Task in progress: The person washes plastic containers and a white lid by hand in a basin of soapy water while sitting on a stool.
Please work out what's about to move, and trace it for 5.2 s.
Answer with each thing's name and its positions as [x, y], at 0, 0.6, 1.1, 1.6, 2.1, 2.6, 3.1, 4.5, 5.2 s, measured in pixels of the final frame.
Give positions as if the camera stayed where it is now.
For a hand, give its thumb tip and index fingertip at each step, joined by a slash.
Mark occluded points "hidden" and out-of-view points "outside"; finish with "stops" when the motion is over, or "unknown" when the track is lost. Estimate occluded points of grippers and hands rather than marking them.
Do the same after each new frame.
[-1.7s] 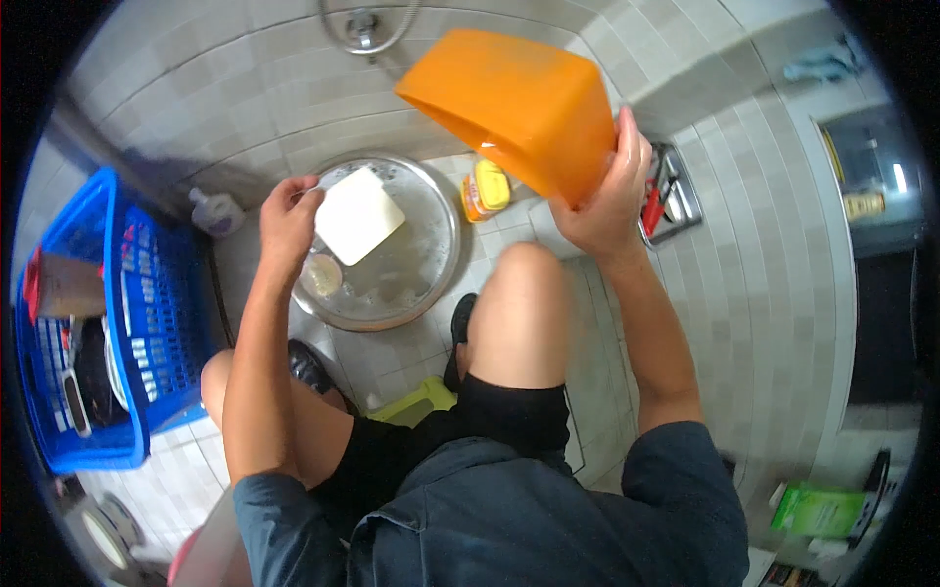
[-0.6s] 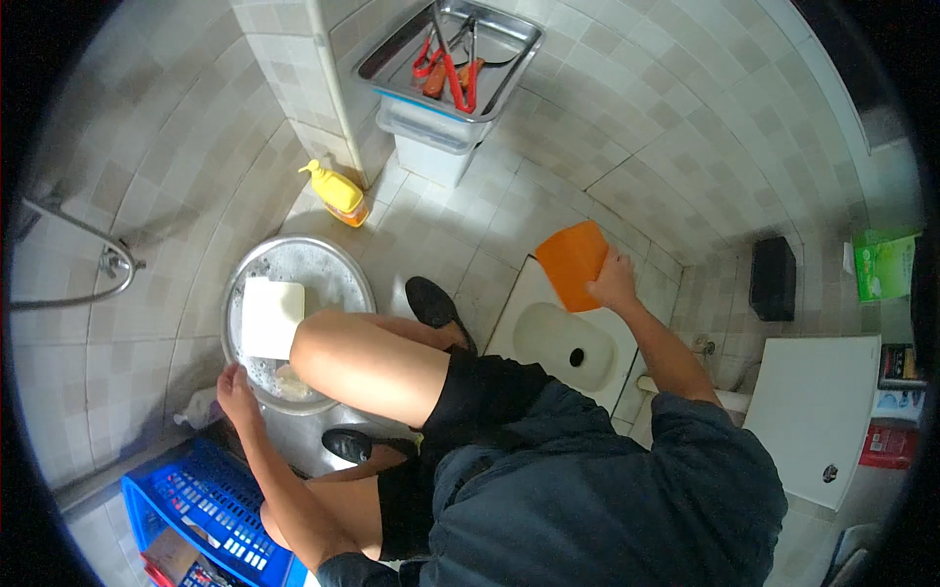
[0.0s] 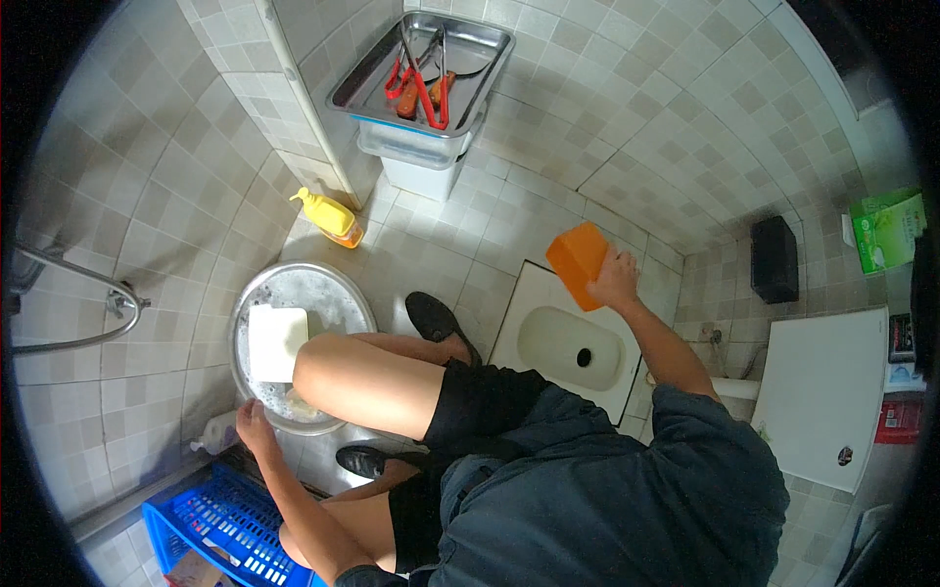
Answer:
orange plastic container: [580, 264] [561, 277] [523, 239] [516, 209] [479, 209] stops
white plastic lid: [278, 342] [278, 342] [278, 342] [278, 342] [278, 342] [278, 342] [279, 353] [339, 365] [310, 377]
small scrubbing cloth: [298, 401] hidden hidden hidden [297, 399] [307, 368] hidden [286, 354] [322, 364]
left hand: [256, 402]/[254, 399] [273, 421]/[269, 420] [298, 437]/[292, 438] [324, 429]/[321, 432] [313, 396]/[310, 398] [308, 368]/[313, 367] [287, 382]/[291, 380] [348, 382]/[339, 369] [315, 397]/[320, 384]
right hand: [592, 278]/[611, 248] [583, 288]/[575, 293] [538, 257]/[532, 261] [527, 224]/[524, 231] [451, 191]/[448, 192] [356, 357]/[359, 352] [333, 391]/[330, 391] [292, 367]/[295, 352] [331, 372]/[338, 361]

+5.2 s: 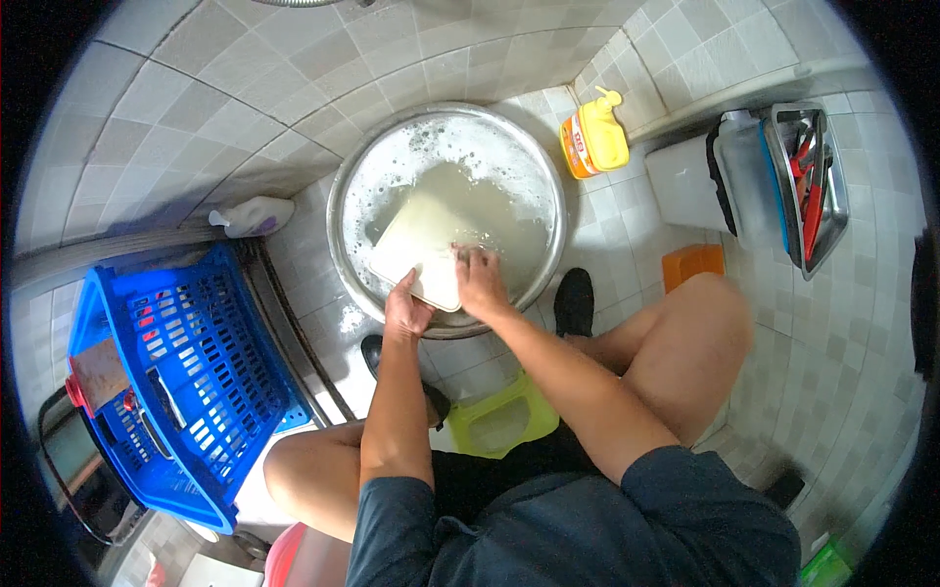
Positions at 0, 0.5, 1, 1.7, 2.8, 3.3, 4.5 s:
white plastic lid: [426, 247] [436, 242] [445, 241] [445, 233] [446, 247] [426, 227] [439, 229]
small scrubbing cloth: [461, 252] [495, 232] [490, 248] [487, 240] [507, 219] [482, 250] [485, 246]
left hand: [410, 267]/[423, 257] [411, 251]/[431, 237] [458, 264]/[454, 259] [462, 269]/[460, 262] [431, 271]/[435, 267] [458, 252]/[455, 246] [456, 263]/[458, 262]
right hand: [456, 264]/[466, 255] [490, 235]/[487, 238] [495, 234]/[490, 239] [476, 235]/[470, 246] [503, 216]/[497, 226] [477, 252]/[472, 259] [472, 260]/[473, 260]

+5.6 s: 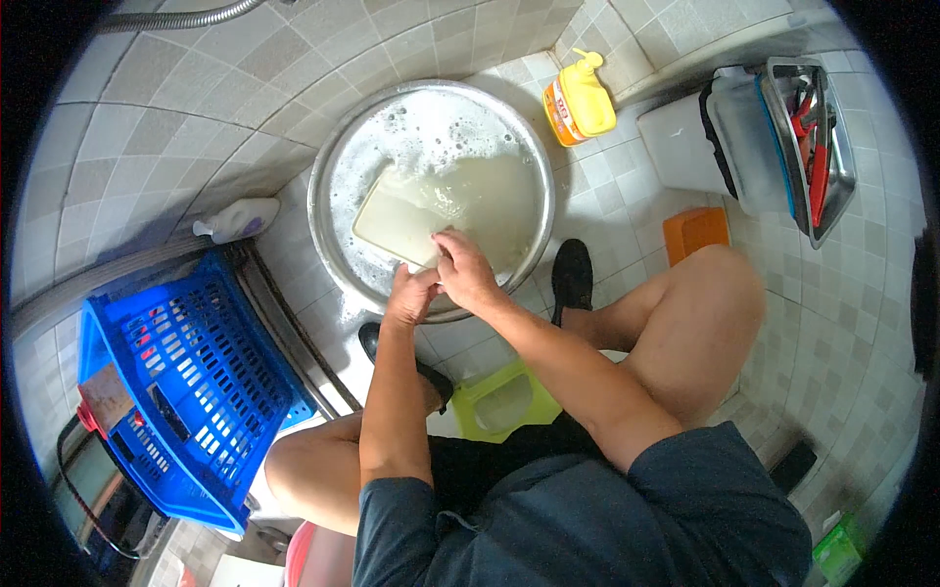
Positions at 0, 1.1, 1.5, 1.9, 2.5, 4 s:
white plastic lid: [408, 219] [461, 228] [460, 230] [438, 227] [420, 221] [416, 213]
small scrubbing cloth: [442, 242] [431, 211] [412, 212] [419, 242] [448, 205] [461, 222]
left hand: [444, 268]/[441, 246] [454, 269]/[455, 259] [447, 266]/[443, 250] [436, 267]/[439, 256] [436, 271]/[433, 242] [442, 251]/[442, 249]
right hand: [445, 249]/[438, 235] [413, 240]/[410, 227] [394, 242]/[396, 218] [394, 277]/[393, 259] [444, 224]/[441, 204] [460, 224]/[466, 221]

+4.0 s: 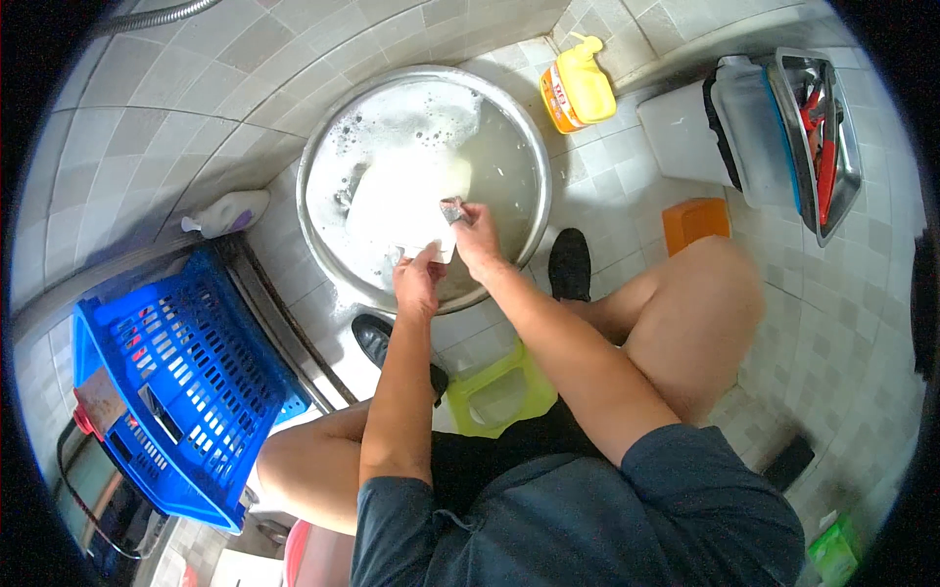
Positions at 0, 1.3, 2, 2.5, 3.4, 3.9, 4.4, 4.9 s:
white plastic lid: [407, 204] [411, 197] [417, 229] [416, 213] [417, 226] [437, 246] [436, 239] [418, 226]
small scrubbing cloth: [454, 213] [481, 196] [484, 195] [475, 215] [479, 191] [418, 219] [416, 207] [451, 213]
left hand: [434, 243]/[434, 240] [397, 236]/[398, 231] [409, 257]/[408, 248] [402, 247]/[403, 242] [393, 260]/[401, 249] [425, 279]/[419, 246] [416, 264]/[420, 236] [367, 249]/[392, 233]
right hand: [452, 214]/[459, 212] [473, 195]/[468, 193] [481, 190]/[483, 194] [472, 218]/[468, 213] [478, 198]/[473, 188] [420, 219]/[409, 223] [422, 206]/[418, 204] [452, 215]/[454, 210]

